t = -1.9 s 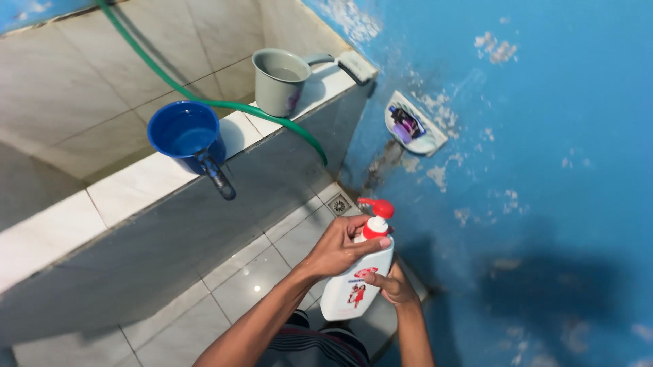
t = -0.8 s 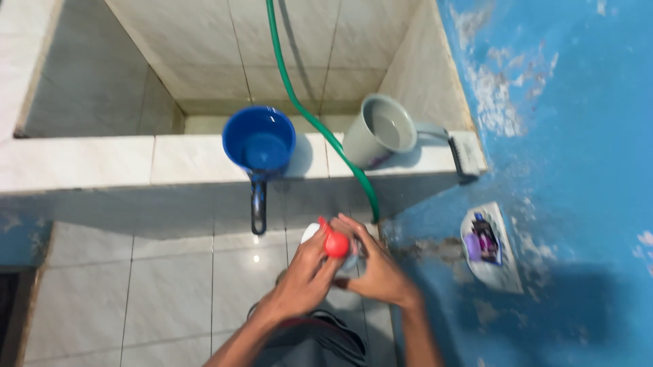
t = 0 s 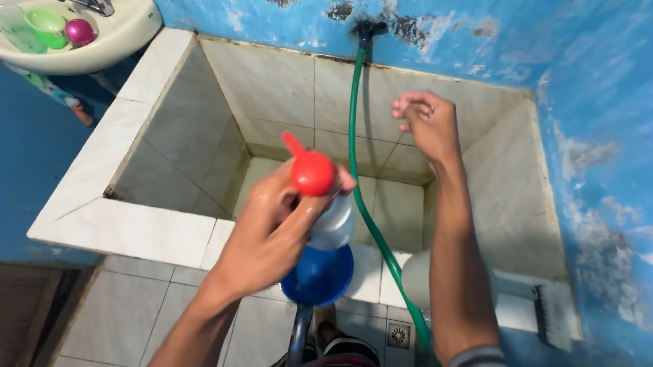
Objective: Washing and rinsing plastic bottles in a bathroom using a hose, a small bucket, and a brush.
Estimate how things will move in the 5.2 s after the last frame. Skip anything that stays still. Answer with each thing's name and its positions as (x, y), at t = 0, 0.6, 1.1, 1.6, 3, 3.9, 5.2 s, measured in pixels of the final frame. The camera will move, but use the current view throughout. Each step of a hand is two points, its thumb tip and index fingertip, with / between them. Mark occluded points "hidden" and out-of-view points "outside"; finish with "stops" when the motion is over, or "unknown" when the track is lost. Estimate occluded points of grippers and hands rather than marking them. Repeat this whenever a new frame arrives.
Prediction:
white pump bottle with red top: (324, 209) (340, 74) (341, 91) (338, 86) (405, 365) outside (375, 338)
left hand: (330, 180)/(351, 190) (347, 62)/(350, 82) (344, 73)/(355, 84) (341, 60)/(352, 74) outside (395, 362)/(374, 350) (370, 321)/(366, 322)
right hand: (402, 102)/(398, 100) (383, 53)/(388, 38) (375, 49)/(386, 31) (368, 57)/(376, 36) (421, 357)/(402, 326) (430, 359)/(418, 356) (386, 328)/(385, 327)

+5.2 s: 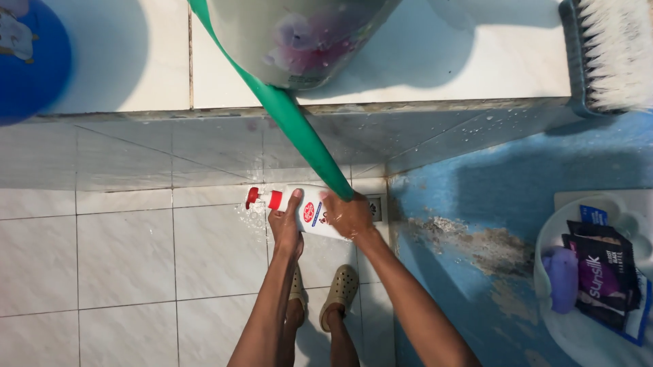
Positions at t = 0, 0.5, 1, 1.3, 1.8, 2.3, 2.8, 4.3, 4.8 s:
white pump bottle with red top: (314, 214) (320, 215) (341, 222) (328, 210) (304, 204) (341, 221) (346, 194) (342, 200) (335, 204)
left hand: (301, 193)/(299, 198) (307, 201)/(305, 203) (350, 206)/(334, 198) (330, 189)/(322, 193) (292, 186)/(290, 190) (327, 200)/(326, 181) (351, 201)/(339, 190) (300, 191)/(308, 191) (308, 200)/(310, 195)
right hand: (329, 199)/(330, 198) (322, 197)/(322, 197) (349, 189)/(350, 189) (334, 195)/(333, 196) (314, 187)/(329, 190) (344, 185)/(342, 200) (371, 179)/(357, 185) (320, 199)/(341, 190) (330, 195)/(344, 193)

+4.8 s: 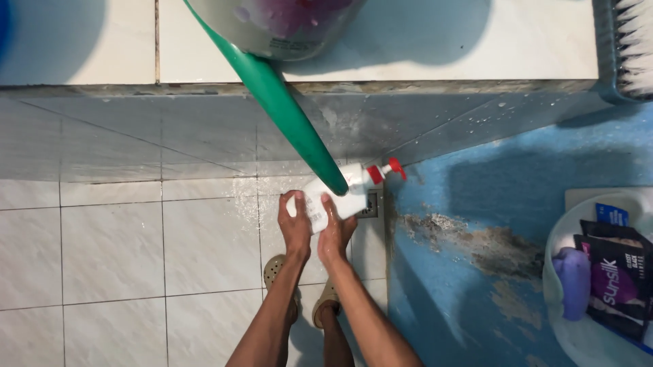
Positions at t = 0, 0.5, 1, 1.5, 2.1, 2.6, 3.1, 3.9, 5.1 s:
white pump bottle with red top: (332, 199) (354, 199) (343, 214) (336, 215) (325, 214) (326, 215) (328, 216) (340, 202) (322, 207)
left hand: (302, 195)/(304, 190) (340, 191)/(331, 202) (346, 191)/(340, 196) (348, 199)/(331, 198) (333, 213)/(322, 195) (337, 221)/(325, 196) (338, 221)/(329, 197) (352, 199)/(338, 184) (310, 188)/(305, 186)
right hand: (326, 190)/(341, 187) (352, 208)/(346, 194) (339, 219)/(347, 201) (363, 190)/(344, 189) (322, 191)/(324, 187) (311, 199)/(311, 198) (346, 181)/(328, 176) (354, 193)/(344, 205) (348, 180)/(343, 197)

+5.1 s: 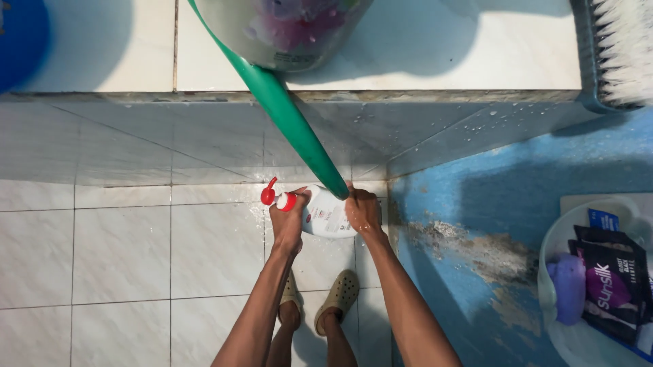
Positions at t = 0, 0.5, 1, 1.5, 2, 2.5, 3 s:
white pump bottle with red top: (323, 212) (321, 204) (350, 207) (346, 210) (317, 231) (120, 155) outside
left hand: (312, 192)/(307, 191) (306, 186)/(301, 184) (347, 193)/(335, 192) (340, 208)/(333, 195) (316, 230)/(307, 213) outside outside
right hand: (350, 186)/(345, 202) (345, 175)/(335, 188) (378, 192)/(369, 197) (370, 201)/(364, 206) (345, 228)/(344, 221) (310, 288)/(305, 292) (278, 274)/(282, 273)

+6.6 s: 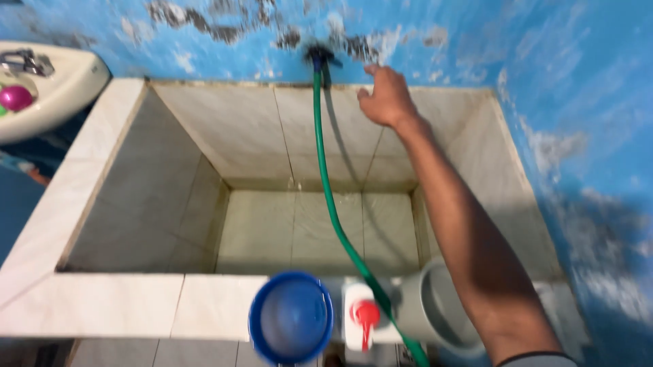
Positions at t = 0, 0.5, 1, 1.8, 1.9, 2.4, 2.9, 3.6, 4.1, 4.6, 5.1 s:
white pump bottle with red top: (360, 317) (360, 317) (382, 363) outside outside (387, 364) (391, 364) outside outside outside outside
right hand: (359, 93)/(366, 69) (369, 347)/(388, 313) outside/(394, 358) outside/(431, 362) outside/(416, 358) (384, 341)/(381, 332) (400, 346)/(399, 343) outside (429, 360)/(423, 361) (423, 362)/(415, 362) (420, 359)/(415, 361)

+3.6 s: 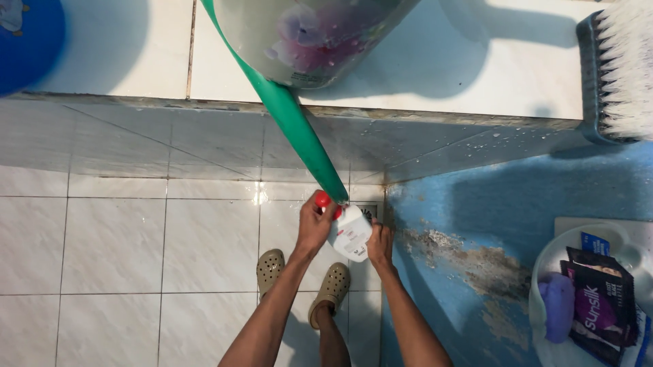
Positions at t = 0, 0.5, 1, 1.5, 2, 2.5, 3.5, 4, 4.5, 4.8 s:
white pump bottle with red top: (348, 229) (353, 226) (350, 226) (347, 228) (335, 216) (318, 215) (317, 216) (317, 223) (313, 231) (307, 220)
scrub brush with white bristles: (618, 73) (618, 73) (618, 73) (618, 73) (618, 73) (618, 73) (578, 76) (409, 230) (337, 216) (329, 208)
left hand: (339, 199)/(337, 200) (342, 193)/(354, 197) (338, 190)/(354, 193) (333, 201)/(337, 202) (342, 214)/(329, 200) (316, 208)/(307, 206) (305, 203)/(303, 201) (302, 207)/(308, 208) (308, 208)/(304, 214) (301, 203)/(298, 208)
right hand: (373, 222)/(371, 226) (379, 216)/(373, 219) (370, 216)/(361, 218) (369, 215)/(363, 218) (363, 197)/(357, 204) (405, 197)/(407, 187) (537, 99)/(612, 79) (392, 224)/(406, 207) (324, 228)/(324, 200) (326, 219)/(319, 192)

